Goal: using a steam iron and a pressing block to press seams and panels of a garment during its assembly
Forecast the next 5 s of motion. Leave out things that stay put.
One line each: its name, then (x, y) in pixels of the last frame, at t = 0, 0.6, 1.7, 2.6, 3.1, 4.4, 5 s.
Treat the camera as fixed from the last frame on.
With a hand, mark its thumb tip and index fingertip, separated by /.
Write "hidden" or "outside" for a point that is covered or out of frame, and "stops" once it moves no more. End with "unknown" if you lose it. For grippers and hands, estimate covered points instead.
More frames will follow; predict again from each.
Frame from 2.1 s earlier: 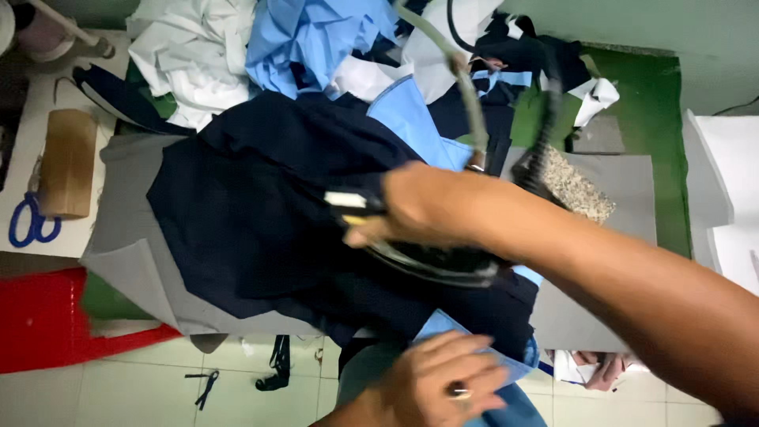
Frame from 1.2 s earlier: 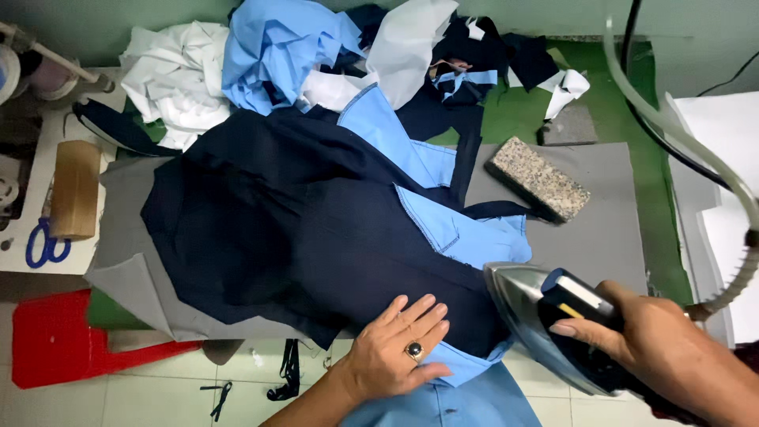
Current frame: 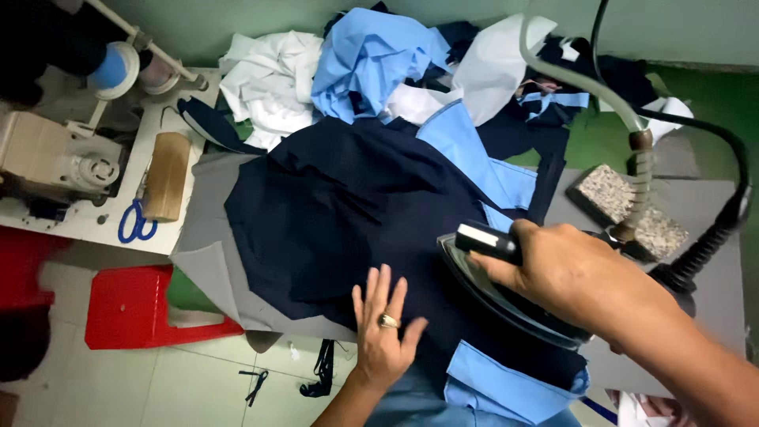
steam iron: (516, 287) (436, 234) (426, 236) (608, 339) (585, 326) (485, 277) (411, 227)
left hand: (419, 315)/(402, 279) (341, 302)/(343, 289) (332, 313)/(330, 298) (493, 381)/(502, 353) (491, 389)/(496, 360) (389, 350)/(391, 330) (357, 340)/(359, 325)
right hand: (474, 263)/(523, 266) (372, 203)/(434, 210) (349, 217)/(410, 214) (588, 342)/(638, 338) (563, 331)/(614, 319) (433, 252)/(493, 254) (346, 201)/(404, 197)

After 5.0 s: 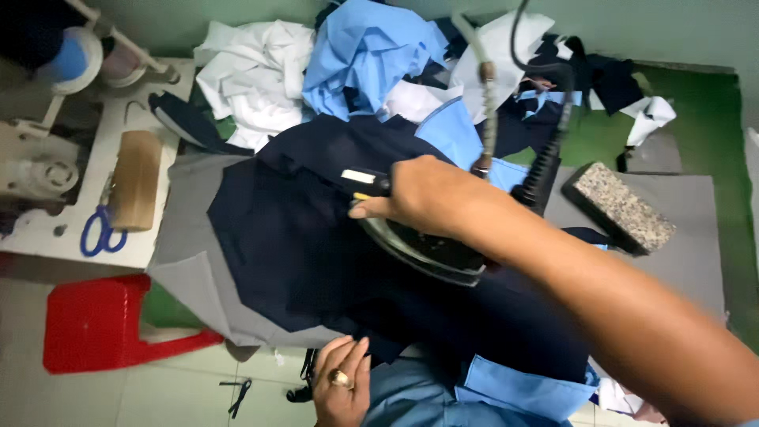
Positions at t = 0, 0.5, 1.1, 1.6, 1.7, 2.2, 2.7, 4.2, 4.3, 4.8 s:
steam iron: (421, 237) (470, 257) (720, 345) (706, 168) (690, 162) (673, 158) stops
navy garment with light blue lining: (362, 249) (362, 249) (362, 249) (362, 249) (362, 249) (362, 249) (410, 246) (457, 265) (451, 264) (440, 258)
left hand: (366, 358)/(366, 340) (362, 307)/(354, 276) (441, 285)/(414, 235) (390, 403)/(356, 375) (388, 419)/(355, 392) (410, 367)/(388, 338) (356, 314)/(345, 281) (342, 238)/(348, 230) (320, 228)/(330, 227) (286, 211)/(293, 203)
right hand: (355, 213)/(416, 207) (406, 258)/(468, 251) (700, 333)/(700, 320) (685, 120)/(713, 151) (671, 116)/(702, 146) (644, 168)/(668, 144) (584, 256)/(538, 269) (545, 358)/(569, 300) (566, 361)/(597, 296) (598, 326)/(615, 295)

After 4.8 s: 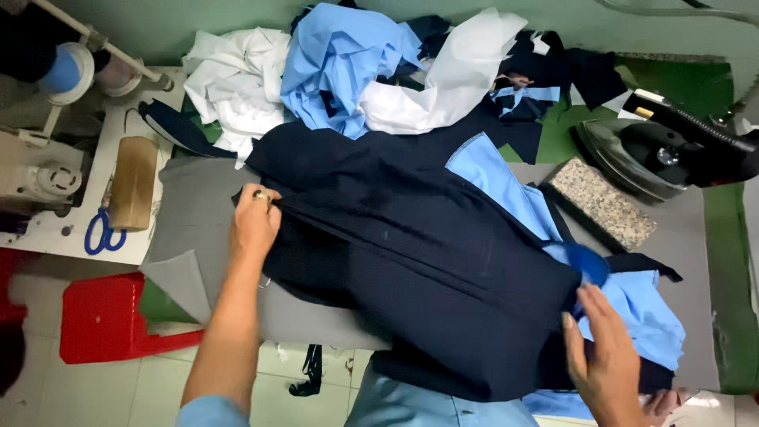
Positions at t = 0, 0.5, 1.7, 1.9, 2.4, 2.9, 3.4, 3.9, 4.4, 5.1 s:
steam iron: (650, 152) (650, 152) (650, 152) (650, 152) (649, 157) (611, 220) (552, 318) (441, 274) (368, 235) (405, 254)
navy garment with light blue lining: (427, 255) (415, 257) (430, 254) (422, 247) (431, 255) (417, 247) (417, 247) (417, 247) (400, 275) (408, 293)
left hand: (269, 210)/(277, 202) (312, 239)/(307, 213) (389, 254)/(379, 242) (362, 234)/(357, 226) (438, 296)/(428, 278) (486, 320)/(463, 284) (424, 271)/(413, 248) (343, 257)/(354, 244) (326, 306)/(325, 294) (538, 404)/(547, 378)
right hand: (567, 320)/(586, 290) (446, 202)/(447, 187) (471, 350)/(472, 281) (469, 353)/(471, 281) (648, 136)/(678, 130) unknown

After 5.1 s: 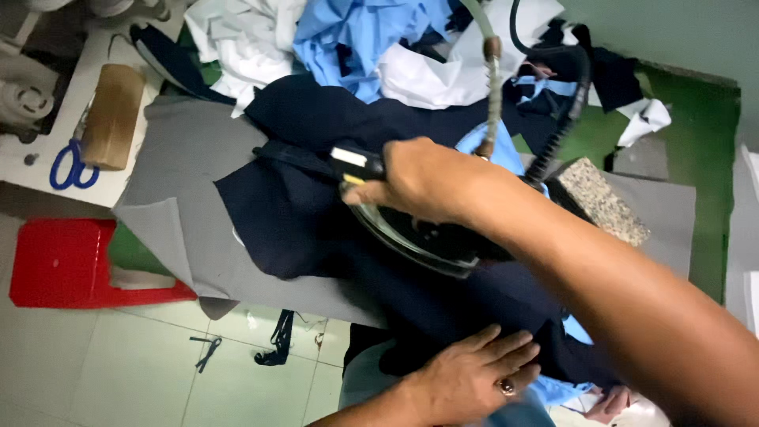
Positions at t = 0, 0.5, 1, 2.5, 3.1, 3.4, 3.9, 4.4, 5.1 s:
steam iron: (413, 223) (568, 315) (595, 329) (343, 193) (499, 279) (535, 314) (436, 240) (409, 228) (703, 373)
navy garment with light blue lining: (403, 267) (387, 239) (387, 239) (387, 239) (387, 239) (387, 239) (387, 239) (404, 268) (415, 229)
left hand: (521, 390)/(533, 366) (447, 283)/(436, 264) (430, 285)/(481, 188) (440, 356)/(461, 345) (427, 363)/(423, 342) (409, 328)/(405, 317) (367, 306)/(348, 279) (365, 331)/(364, 326) (375, 326)/(367, 335)
right hand: (346, 198)/(411, 194) (512, 313)/(559, 299) (545, 332)/(581, 324) (293, 173)/(344, 173) (407, 261)/(457, 244) (481, 304)/(523, 285) (389, 202)/(438, 206) (337, 209)/(391, 200) (592, 347)/(613, 332)

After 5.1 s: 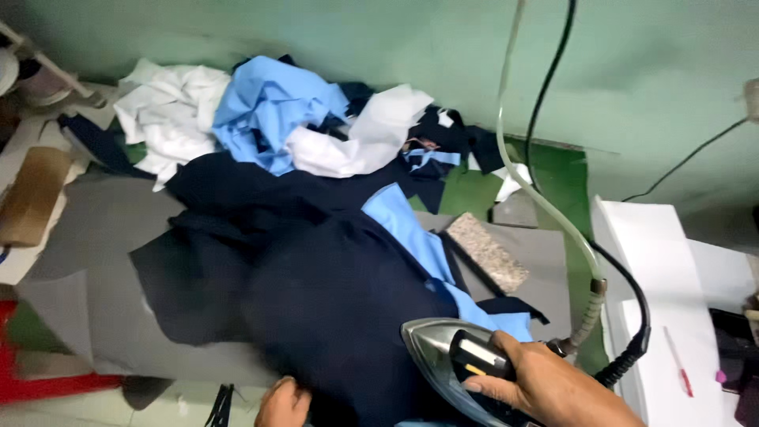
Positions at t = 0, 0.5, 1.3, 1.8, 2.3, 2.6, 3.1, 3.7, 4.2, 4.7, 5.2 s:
steam iron: (480, 374) (570, 227) (534, 192) (521, 193) (521, 193) (521, 193) (521, 193) (521, 193) (521, 193) (521, 193) (536, 205)
navy garment with light blue lining: (338, 285) (346, 294) (346, 291) (333, 269) (364, 284) (380, 299) (351, 288) (317, 262) (313, 259) (344, 274) (344, 274)
left hand: (306, 389)/(297, 400) (303, 401)/(303, 398) (361, 395)/(338, 403) (338, 335)/(338, 276) (375, 387)/(389, 324) (402, 402)/(419, 344) (255, 261)/(263, 238) (195, 238)/(202, 240) (318, 321)/(312, 287) (348, 331)/(331, 291) (358, 342)/(349, 302)
right hand: (468, 376)/(490, 362) (551, 186)/(575, 218) (535, 166)/(530, 153) unknown

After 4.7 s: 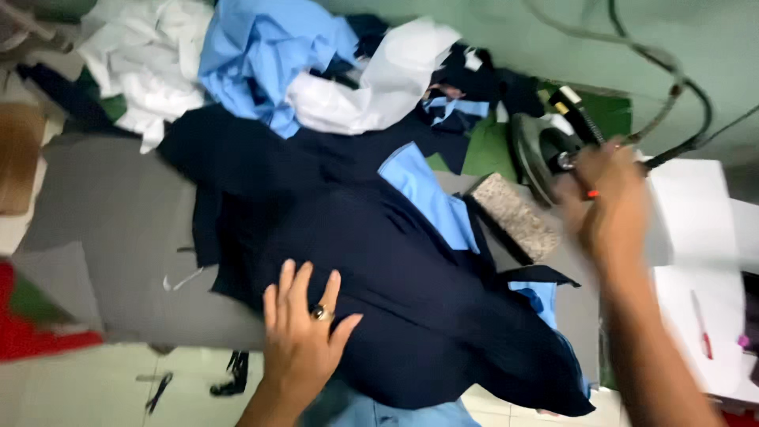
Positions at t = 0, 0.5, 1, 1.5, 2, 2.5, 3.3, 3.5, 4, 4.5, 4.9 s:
steam iron: (563, 154) (570, 166) (503, 354) (363, 304) (278, 271) (254, 281) (393, 330) (426, 338) (406, 326) (305, 291) (284, 289)
navy garment with light blue lining: (368, 261) (368, 261) (368, 261) (368, 261) (324, 239) (354, 291) (373, 306) (351, 298) (328, 304) (295, 326) (310, 299)
left hand: (362, 317)/(342, 275) (374, 330)/(363, 287) (373, 336)/(361, 290) (269, 270)/(269, 249) (261, 325)/(253, 334) (325, 367)/(313, 353) (350, 361)/(332, 385) (350, 360)/(333, 383) (354, 371)/(332, 388) (285, 350)/(277, 363) (161, 288)/(141, 277)
right hand: (549, 199)/(566, 172) (560, 133)/(574, 135) (501, 360)/(528, 335) (320, 301)/(382, 291) (229, 265)/(295, 256) (162, 292)/(244, 256) (326, 333)/(391, 296) (376, 336)/(434, 312) (360, 319)/(416, 294) (238, 275)/(310, 258) (215, 271)/(291, 255)

